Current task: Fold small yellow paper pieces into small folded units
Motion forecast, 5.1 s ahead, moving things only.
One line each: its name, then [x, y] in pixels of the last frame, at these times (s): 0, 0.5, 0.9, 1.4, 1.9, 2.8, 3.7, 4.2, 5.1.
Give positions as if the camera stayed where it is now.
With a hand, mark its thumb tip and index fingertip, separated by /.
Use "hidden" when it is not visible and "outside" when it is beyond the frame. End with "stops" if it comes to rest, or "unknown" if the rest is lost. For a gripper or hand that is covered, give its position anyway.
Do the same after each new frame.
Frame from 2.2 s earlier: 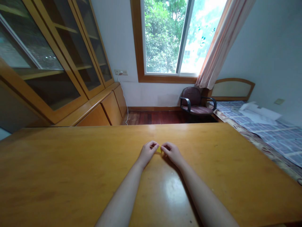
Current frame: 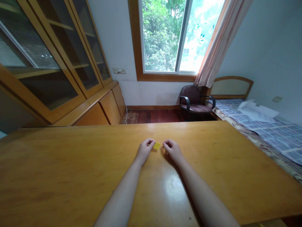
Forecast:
small yellow folded paper: [157, 146] [160, 149] [160, 151] [164, 143] [160, 145] [159, 143] [160, 141] [159, 142] [159, 144]
left hand: [155, 142]/[155, 144] [158, 145]/[159, 147] [159, 147]/[159, 149] [157, 144]/[157, 146] [158, 145]/[158, 148] [156, 143]/[156, 146] [159, 145]/[159, 139] [159, 145]/[159, 140] [158, 146]/[160, 141]
right hand: [163, 144]/[163, 146] [162, 146]/[161, 148] [162, 147]/[162, 149] [167, 141]/[167, 144] [163, 144]/[162, 147] [161, 146]/[161, 139] [161, 146]/[161, 140] [161, 146]/[160, 142] [162, 145]/[159, 142]

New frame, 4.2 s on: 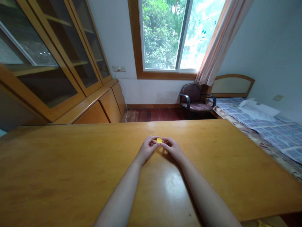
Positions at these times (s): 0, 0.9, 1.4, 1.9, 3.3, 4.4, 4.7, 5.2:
left hand: [159, 143]/[159, 138] [158, 144]/[160, 139] [159, 144]/[160, 142] [159, 144]/[158, 146] [156, 140]/[154, 144] [159, 143]/[157, 144] stops
right hand: [161, 144]/[160, 140] [162, 143]/[159, 141] [163, 142]/[163, 145] [163, 142]/[163, 146] [159, 147]/[158, 140] [159, 148]/[157, 140] [162, 145]/[158, 141] [164, 142]/[162, 143]

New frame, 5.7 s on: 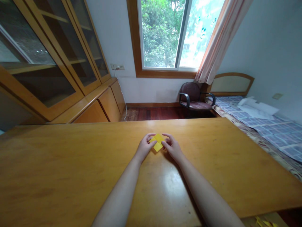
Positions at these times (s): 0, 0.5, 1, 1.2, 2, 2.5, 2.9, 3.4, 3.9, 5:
left hand: [157, 141]/[155, 135] [155, 139]/[154, 136] [156, 140]/[155, 136] [156, 140]/[156, 137] [158, 142]/[157, 141] [158, 143]/[157, 138] [159, 144]/[158, 143] stops
right hand: [163, 142]/[162, 136] [165, 144]/[159, 142] [163, 144]/[159, 142] [162, 143]/[159, 142] [162, 141]/[161, 143] [162, 142]/[163, 137] [163, 142]/[163, 136] [160, 143]/[163, 133] [161, 144]/[162, 134] [161, 146]/[164, 145]

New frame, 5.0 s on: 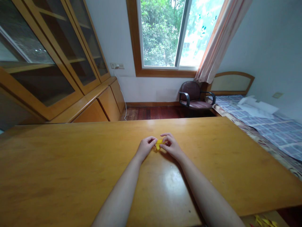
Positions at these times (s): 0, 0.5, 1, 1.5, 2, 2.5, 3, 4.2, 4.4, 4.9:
right hand: [161, 145]/[164, 144] [162, 142]/[162, 141] [162, 143]/[162, 140] [161, 142]/[164, 131] [162, 141]/[165, 131] [162, 141]/[164, 132] [162, 141]/[164, 132] [165, 139]/[167, 131] stops

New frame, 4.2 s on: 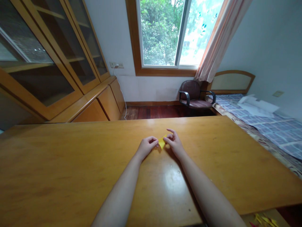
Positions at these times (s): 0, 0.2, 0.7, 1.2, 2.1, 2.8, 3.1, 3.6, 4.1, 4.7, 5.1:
small yellow folded paper: [162, 143] [162, 143] [162, 143] [162, 142] [161, 139] [162, 140] [162, 140] [160, 138] [160, 138] [156, 136] [158, 136]
left hand: [158, 141]/[158, 143] [158, 142]/[158, 143] [159, 142]/[159, 144] [159, 142]/[158, 144] [157, 139]/[157, 141] [158, 140]/[158, 142] [158, 140]/[158, 142] [157, 139]/[157, 141] [156, 139]/[156, 140] [152, 136]/[152, 137] [153, 137]/[154, 138]
right hand: [165, 138]/[167, 130] [165, 138]/[168, 131] [165, 138]/[168, 130] [170, 133]/[172, 129] [161, 141]/[162, 144] [162, 140]/[162, 143] [163, 139]/[164, 144] [161, 141]/[163, 145] [160, 142]/[161, 145] stops

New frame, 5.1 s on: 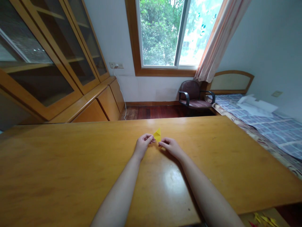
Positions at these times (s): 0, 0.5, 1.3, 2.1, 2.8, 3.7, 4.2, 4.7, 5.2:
small yellow folded paper: [158, 136] [159, 138] [162, 142] [162, 145] [161, 145] [161, 145] [161, 145] [161, 145] [162, 143]
left hand: [153, 137]/[154, 138] [156, 139]/[156, 140] [159, 144]/[159, 143] [159, 143]/[160, 147] [159, 143]/[160, 141] [159, 142]/[162, 139] [159, 142]/[161, 139] [159, 141]/[161, 139] [159, 144]/[161, 138]
right hand: [159, 143]/[159, 145] [162, 140]/[161, 142] [162, 139]/[164, 143] [163, 139]/[166, 144] [164, 138]/[165, 143] [164, 138]/[165, 143] [162, 140]/[164, 144] [162, 139]/[164, 143] [164, 138]/[167, 143]

